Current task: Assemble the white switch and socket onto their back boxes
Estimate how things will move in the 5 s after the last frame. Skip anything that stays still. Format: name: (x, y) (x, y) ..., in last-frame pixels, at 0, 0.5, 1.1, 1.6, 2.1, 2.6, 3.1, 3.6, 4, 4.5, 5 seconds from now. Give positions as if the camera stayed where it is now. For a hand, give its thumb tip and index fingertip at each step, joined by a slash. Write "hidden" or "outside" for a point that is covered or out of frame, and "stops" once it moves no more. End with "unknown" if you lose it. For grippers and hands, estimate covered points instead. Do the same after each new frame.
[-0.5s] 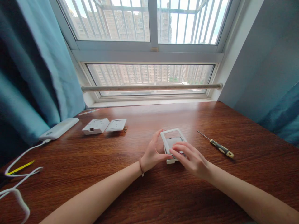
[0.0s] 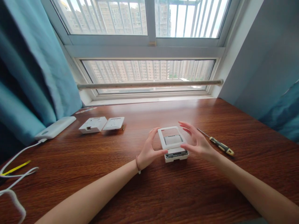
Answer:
white switch on its back box: (175, 150) (175, 150) (175, 150) (175, 150) (175, 150) (175, 150) (174, 149) (175, 149) (175, 149) (176, 152) (225, 121)
white switch trim frame: (171, 138) (173, 138) (174, 145) (175, 145) (175, 146) (175, 146) (175, 146) (175, 146) (175, 147) (175, 148) (224, 118)
left hand: (167, 150)/(161, 129) (168, 152)/(164, 130) (168, 161)/(168, 134) (168, 161)/(168, 135) (169, 161)/(169, 137) (169, 162)/(168, 136) (169, 164)/(168, 136) unknown
right hand: (181, 147)/(180, 125) (188, 148)/(181, 122) (188, 154)/(178, 128) (189, 155)/(178, 128) (188, 156)/(176, 134) (189, 158)/(176, 136) (189, 159)/(175, 135) (188, 160)/(176, 136) (189, 162)/(177, 131) (184, 162)/(178, 127) (229, 129)/(223, 108)

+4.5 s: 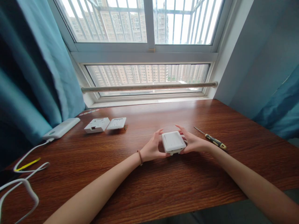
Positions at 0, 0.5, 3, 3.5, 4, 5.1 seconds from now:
white switch on its back box: (174, 143) (213, 118) (223, 119) stops
white switch trim frame: (173, 141) (213, 116) (224, 116) stops
white and grey socket module: (117, 124) (117, 124) (117, 124) (117, 124) (117, 124) (164, 132)
white socket trim frame: (117, 123) (117, 123) (117, 123) (117, 123) (117, 123) (164, 132)
left hand: (169, 156)/(164, 130) (182, 150)/(178, 130) (143, 141)/(144, 128) (113, 125)/(106, 121) (110, 125)/(106, 125) (159, 135)/(157, 130)
right hand: (182, 155)/(176, 125) (221, 126)/(217, 108) unknown

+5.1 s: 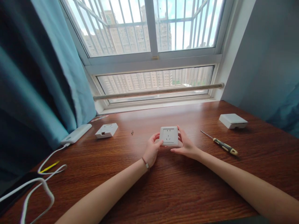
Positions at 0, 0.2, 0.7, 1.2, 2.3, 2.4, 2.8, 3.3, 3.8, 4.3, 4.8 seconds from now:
white and grey socket module: (169, 136) (169, 139) (168, 141) (170, 142) (170, 141) (169, 141) (168, 140) (171, 141) (171, 142) stops
white socket trim frame: (169, 136) (169, 138) (167, 140) (168, 142) (168, 138) (166, 138) (166, 134) (183, 120) (186, 125) stops
left hand: (165, 140)/(162, 134) (165, 143)/(163, 135) (167, 145)/(164, 136) (169, 147)/(167, 139) (163, 142)/(160, 132) (163, 142)/(158, 131) (165, 142)/(157, 129) (167, 145)/(161, 130) (169, 149)/(165, 135) (170, 151)/(166, 135) (171, 152)/(167, 136)
right hand: (172, 151)/(176, 126) (173, 150)/(174, 130) (176, 152)/(173, 132) (180, 156)/(173, 135) (178, 154)/(174, 129) (177, 153)/(174, 127) (175, 148)/(168, 145) (186, 128)/(182, 127) (190, 130)/(186, 130) (191, 129)/(187, 130) (192, 128)/(188, 129)

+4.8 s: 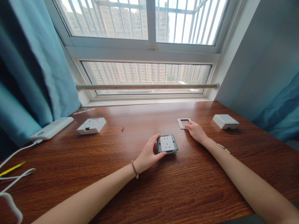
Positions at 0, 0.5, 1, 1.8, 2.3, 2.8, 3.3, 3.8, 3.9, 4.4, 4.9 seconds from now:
white and grey socket module: (167, 144) (167, 144) (167, 146) (177, 130) (184, 126) (182, 129) (184, 128) (183, 129) (183, 129) (181, 127) (169, 143)
white back box: (92, 126) (92, 126) (92, 126) (116, 112) (164, 139) (170, 147) stops
left hand: (165, 153)/(162, 135) (165, 151)/(162, 136) (118, 120)/(107, 112) (110, 114)/(115, 115) (152, 136)/(166, 138) (164, 152)/(159, 133) (163, 151)/(161, 136) (162, 152)/(161, 137) (162, 152)/(162, 137) (163, 152)/(158, 131) (163, 155)/(159, 132)
right hand: (187, 128)/(183, 128) (168, 153)/(166, 132) (167, 158)/(165, 136) (182, 129)/(175, 126) (195, 122)/(182, 123) (192, 123)/(178, 125) (192, 123)/(180, 126) (190, 124)/(182, 126) (190, 124)/(182, 126) (184, 128)/(178, 124) (168, 158)/(168, 132)

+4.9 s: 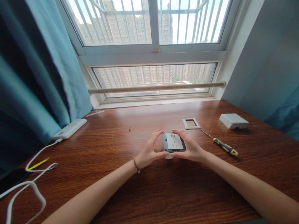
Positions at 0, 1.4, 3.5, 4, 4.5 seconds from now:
white and grey socket module: (174, 142) (174, 143) (179, 150) stops
left hand: (168, 154)/(164, 132) (170, 155)/(167, 135) (174, 169)/(172, 142) (175, 168)/(172, 142) (156, 135)/(155, 129)
right hand: (172, 157)/(172, 132) (187, 154)/(176, 134) unknown

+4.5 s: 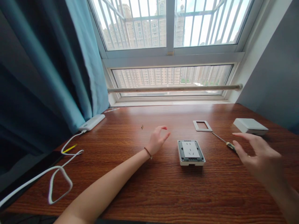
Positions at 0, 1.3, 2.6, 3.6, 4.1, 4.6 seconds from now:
yellow and grey screwdriver: (230, 146) hidden (201, 115) (196, 119) (196, 122) (197, 122)
small metal screw: (142, 128) (140, 120) (182, 141) (183, 146) stops
left hand: (168, 133)/(166, 128) (142, 121)/(141, 118) (183, 145)/(184, 144) (183, 148)/(184, 148) stops

